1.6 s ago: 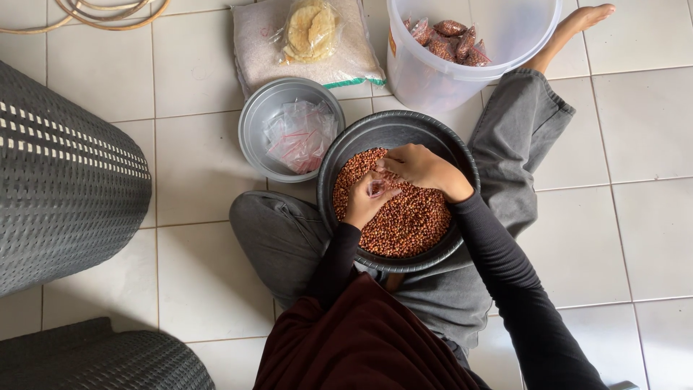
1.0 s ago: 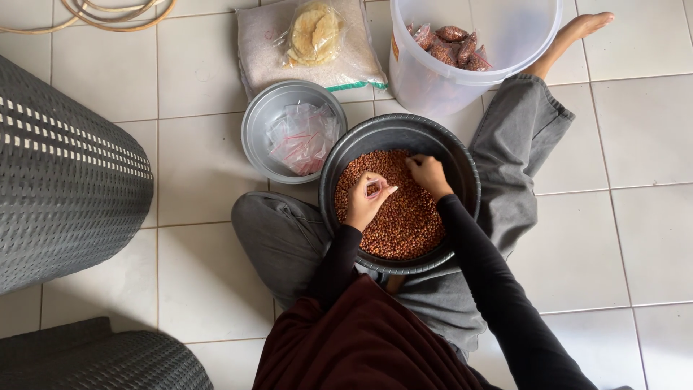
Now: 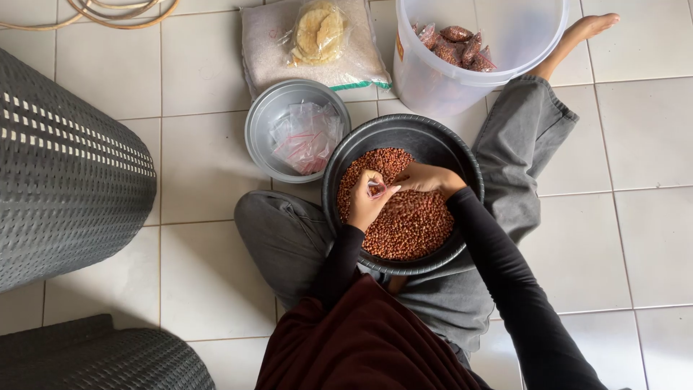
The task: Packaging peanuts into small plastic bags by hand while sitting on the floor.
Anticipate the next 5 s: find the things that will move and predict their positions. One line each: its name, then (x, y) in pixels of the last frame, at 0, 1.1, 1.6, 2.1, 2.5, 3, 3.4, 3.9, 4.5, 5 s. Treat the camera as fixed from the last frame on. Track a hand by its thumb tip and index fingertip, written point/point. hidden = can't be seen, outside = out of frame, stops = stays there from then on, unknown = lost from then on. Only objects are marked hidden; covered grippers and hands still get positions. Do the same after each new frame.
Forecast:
left hand: (398, 187)/(380, 184) (396, 186)/(383, 182) (397, 187)/(383, 179) (398, 188)/(382, 185) (400, 191)/(383, 182) (400, 189)/(383, 185) (369, 173)/(371, 176) (379, 176)/(374, 177) (400, 189)/(387, 185) (400, 189)/(386, 181)
right hand: (385, 191)/(390, 191) (413, 157)/(419, 161) (377, 184)/(373, 193) (396, 194)/(411, 200) (391, 172)/(390, 172) (387, 160)/(391, 154) (396, 182)/(403, 188) (386, 197)/(403, 212) (389, 169)/(392, 172) (397, 156)/(397, 152)

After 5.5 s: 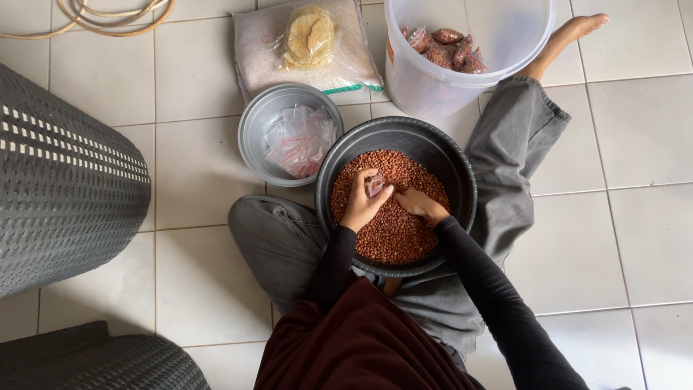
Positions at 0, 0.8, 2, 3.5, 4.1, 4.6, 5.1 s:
small clear plastic peanut bag: (375, 186) (379, 194) (380, 210) (378, 202) (400, 165) (446, 57) (446, 57)
left hand: (392, 189)/(374, 172) (379, 180)/(377, 178) (383, 188)/(381, 187) (381, 185)/(376, 187) (402, 153)/(399, 154) (462, 80)/(451, 49) (334, 139)/(323, 122)
right hand: (390, 193)/(398, 205) (376, 185)/(380, 184) (384, 181)/(383, 187) (374, 198)/(376, 190) (410, 164)/(413, 157) (486, 79)/(504, 57) (347, 134)/(345, 119)

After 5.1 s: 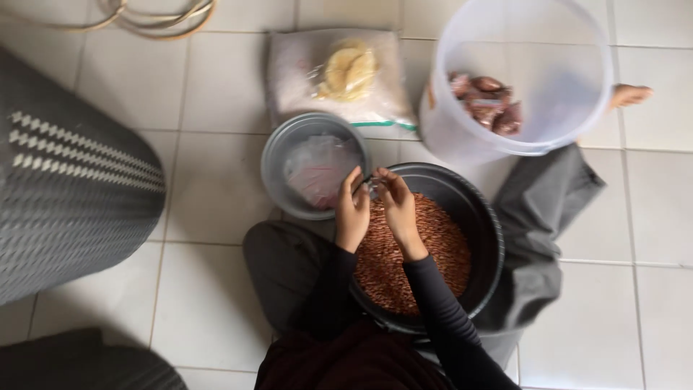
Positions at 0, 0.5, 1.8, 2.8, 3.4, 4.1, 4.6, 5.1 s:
small clear plastic peanut bag: hidden (329, 180) (411, 244) (413, 242) (429, 238) (412, 242) (417, 258) (412, 262)
left hand: (364, 187)/(355, 167) (326, 185)/(313, 171) (420, 250)/(408, 222) (417, 256)/(417, 229) (408, 248)/(412, 245) (402, 251)/(403, 249) (414, 274)/(421, 247) (417, 272)/(419, 246)
right hand: (380, 185)/(379, 169) (333, 166)/(342, 157) (416, 253)/(425, 246) (420, 251)/(423, 248) (415, 251)/(418, 250) (417, 253)/(426, 249) (411, 258)/(414, 253) (415, 257)/(418, 250)

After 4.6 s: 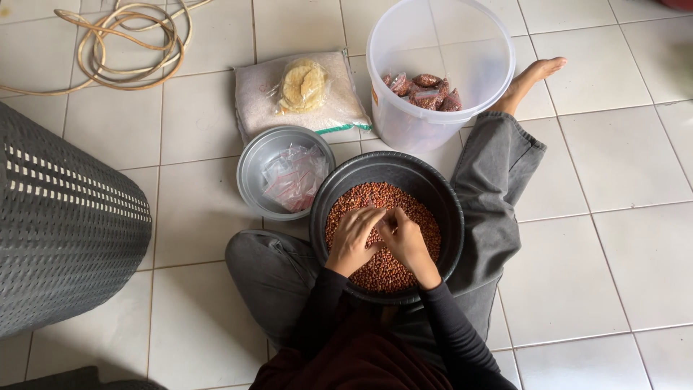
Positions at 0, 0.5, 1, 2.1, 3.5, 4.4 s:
small clear plastic peanut bag: (384, 224) (381, 229) (382, 216) (366, 208) (360, 216) (367, 215)
left hand: (386, 242)/(384, 212) (388, 239)/(382, 211) (392, 223)/(391, 195) (382, 215)/(366, 189) (358, 204)/(351, 193) (369, 214)/(366, 191)
right hand: (378, 225)/(381, 222) (383, 225)/(385, 219) (388, 213)/(389, 207) (386, 227)/(383, 226) (369, 217)/(371, 212) (368, 214)/(370, 211)

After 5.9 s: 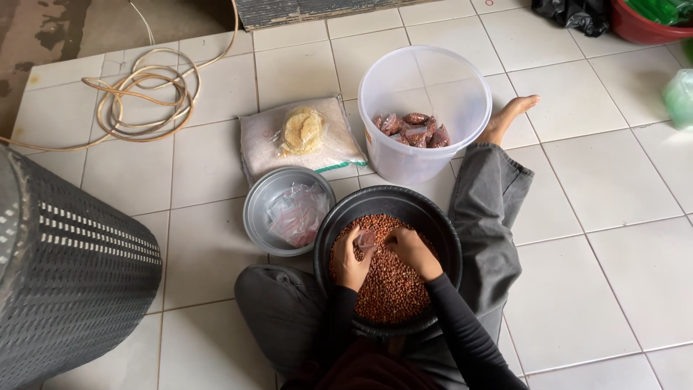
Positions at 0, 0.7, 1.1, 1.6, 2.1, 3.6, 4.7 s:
small clear plastic peanut bag: (365, 242) (371, 251) (370, 252) (366, 246) (372, 254) (368, 248) (369, 246)
left hand: (377, 247)/(357, 226) (386, 256)/(365, 236) (385, 253)/(364, 234) (374, 248)/(357, 231) (386, 258)/(369, 235) (381, 253)/(362, 233) (379, 251)/(363, 233)
right hand: (386, 246)/(385, 242) (375, 243)/(371, 238) (378, 244)/(372, 238) (391, 270)/(392, 260) (386, 240)/(386, 235) (384, 240)/(380, 235) (386, 258)/(390, 263)

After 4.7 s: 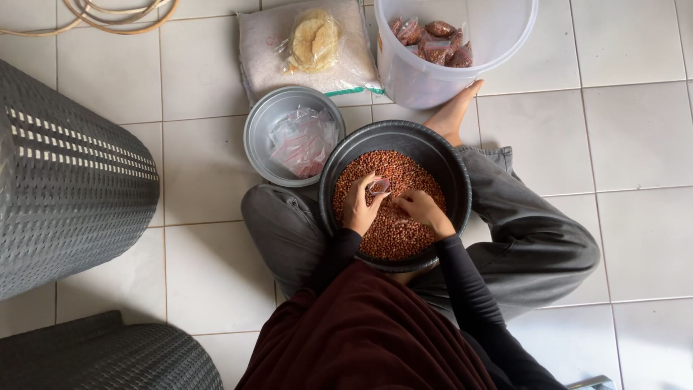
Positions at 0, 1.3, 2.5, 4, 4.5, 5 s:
left hand: (389, 193)/(375, 173) (386, 196)/(372, 175) (382, 171)/(407, 171) (372, 183)/(389, 188) (358, 182)/(381, 182) (361, 179)/(387, 179)
right hand: (394, 199)/(395, 203) (386, 194)/(390, 194) (403, 168)/(396, 167) (389, 180)/(387, 180) (405, 178)/(409, 183) (399, 192)/(401, 200)

